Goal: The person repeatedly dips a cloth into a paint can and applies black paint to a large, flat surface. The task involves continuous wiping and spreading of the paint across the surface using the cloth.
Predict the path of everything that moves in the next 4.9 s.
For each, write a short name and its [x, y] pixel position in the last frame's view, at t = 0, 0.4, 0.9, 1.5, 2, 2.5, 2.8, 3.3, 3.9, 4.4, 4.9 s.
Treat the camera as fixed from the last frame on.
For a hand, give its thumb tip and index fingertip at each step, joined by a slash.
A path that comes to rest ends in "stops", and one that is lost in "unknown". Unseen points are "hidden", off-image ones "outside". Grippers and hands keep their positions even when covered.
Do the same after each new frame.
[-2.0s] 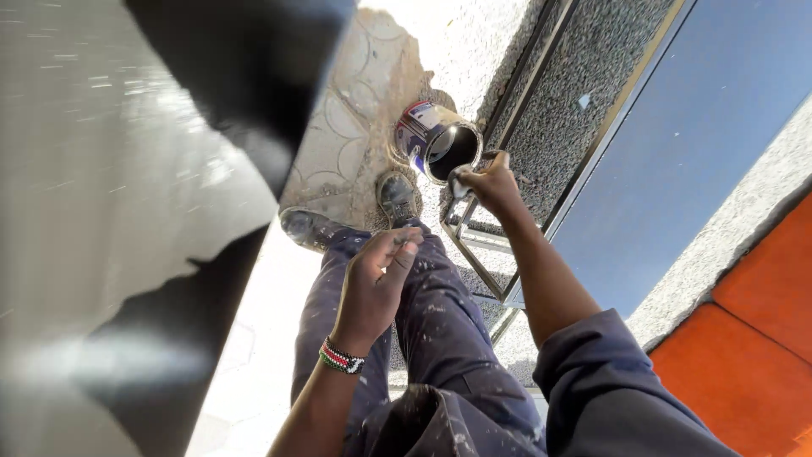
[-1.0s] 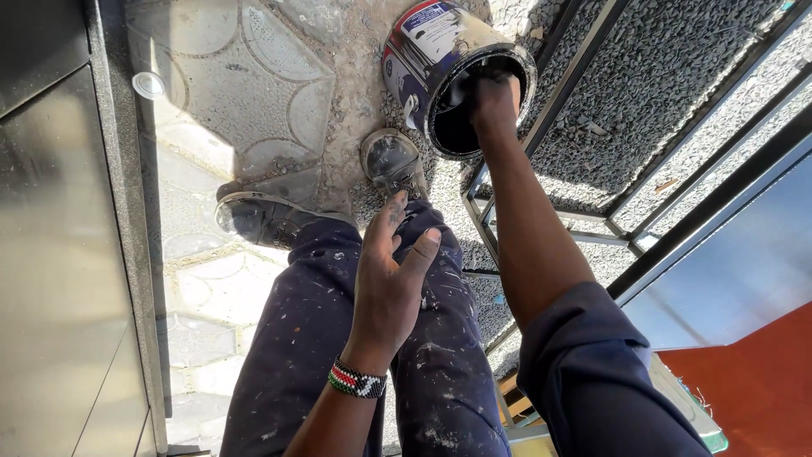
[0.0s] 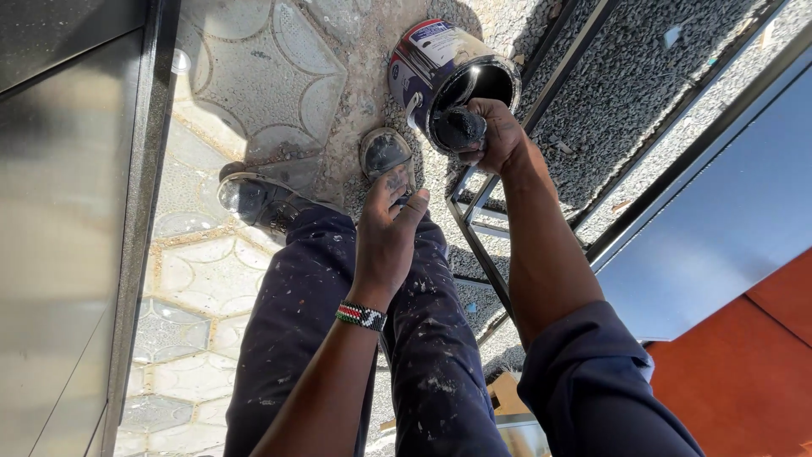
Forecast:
paint-stained white cloth: [461, 129] [680, 122] hidden hidden hidden hidden hidden hidden hidden hidden hidden
left hand: [426, 192]/[403, 168] outside/[535, 354] unknown
right hand: [461, 129]/[471, 129] [700, 149]/[653, 45] unknown

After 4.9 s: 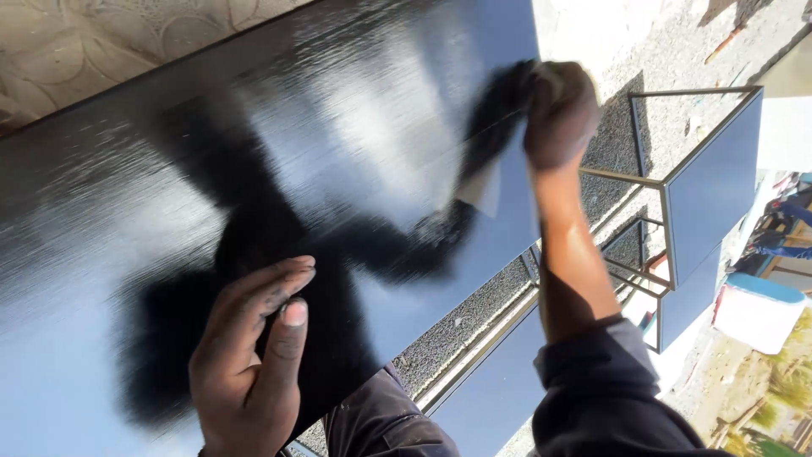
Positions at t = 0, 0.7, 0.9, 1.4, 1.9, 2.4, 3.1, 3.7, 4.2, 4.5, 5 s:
paint-stained white cloth: [540, 79] [565, 151] [561, 95] [326, 240] [569, 134] [355, 341] [365, 326] [358, 328] [352, 329] [375, 336] [461, 326]
left hand: [291, 310]/[306, 280] [494, 255]/[497, 241] [447, 246]/[454, 233] [319, 363]/[330, 335] [441, 339]/[452, 326] [422, 452]/[427, 423] [364, 375]/[356, 358] [358, 379]/[346, 357] [356, 370]/[342, 354] [361, 362]/[351, 349] [364, 443]/[379, 415]
right hand: [542, 72]/[528, 86] [562, 143]/[568, 143] [567, 93]/[558, 91] [325, 252]/[328, 234] [557, 126]/[567, 135] [362, 360]/[362, 364] [358, 330]/[364, 325] [361, 308]/[360, 306] [358, 328]/[358, 324] [377, 339]/[378, 340] [477, 330]/[466, 324]

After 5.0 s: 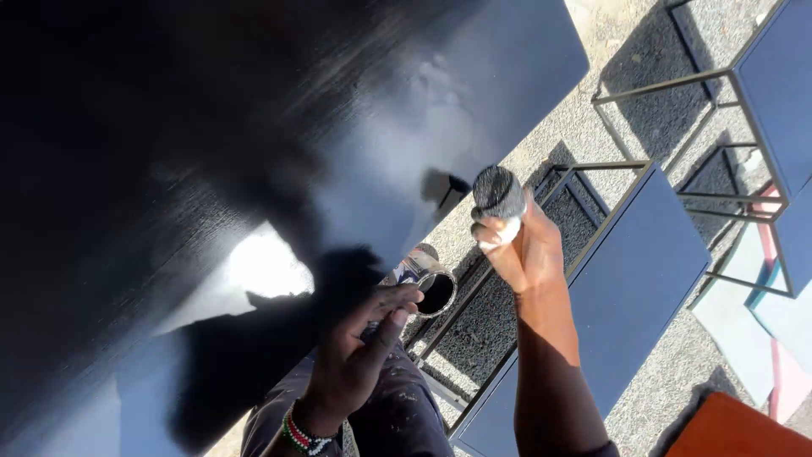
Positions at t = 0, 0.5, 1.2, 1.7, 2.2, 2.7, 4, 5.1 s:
paint-stained white cloth: [499, 201] [447, 100] [411, 164] [579, 23] [328, 228] outside [435, 318] [498, 361]
open can of black paint: [426, 283] [426, 283] [426, 283] [426, 283] [426, 283] [426, 283] [426, 283] [451, 299]
left hand: [402, 314]/[418, 294] [296, 261]/[310, 236] [254, 228]/[272, 207] [271, 213]/[287, 194] [232, 199]/[247, 182] [254, 210]/[267, 191] [386, 281]/[380, 281] [418, 325]/[411, 307]
right hand: [517, 199]/[504, 197] [450, 95]/[450, 103] [420, 165]/[414, 163] [580, 38]/[577, 27] [348, 232]/[352, 239] outside [435, 318]/[445, 322] [507, 352]/[505, 343]

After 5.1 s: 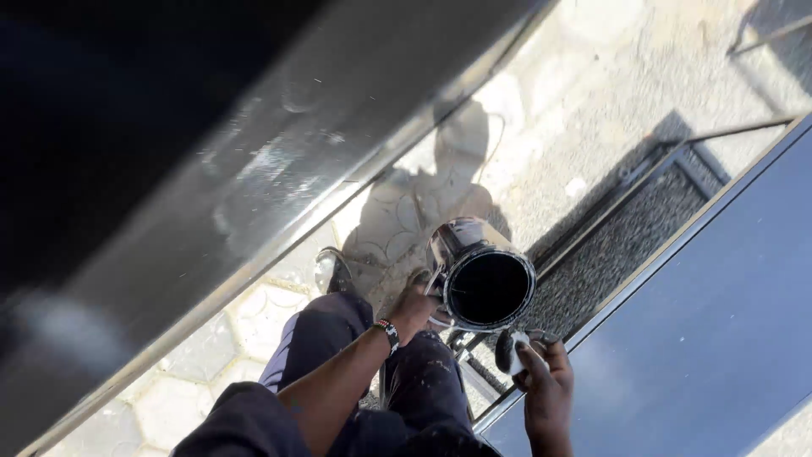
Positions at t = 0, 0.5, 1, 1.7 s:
paint-stained white cloth: [514, 352] [375, 447] outside outside
open can of black paint: [481, 275] outside outside outside
left hand: [442, 299]/[442, 280] outside outside outside
right hand: [526, 343]/[530, 333] [376, 456]/[382, 413] outside outside

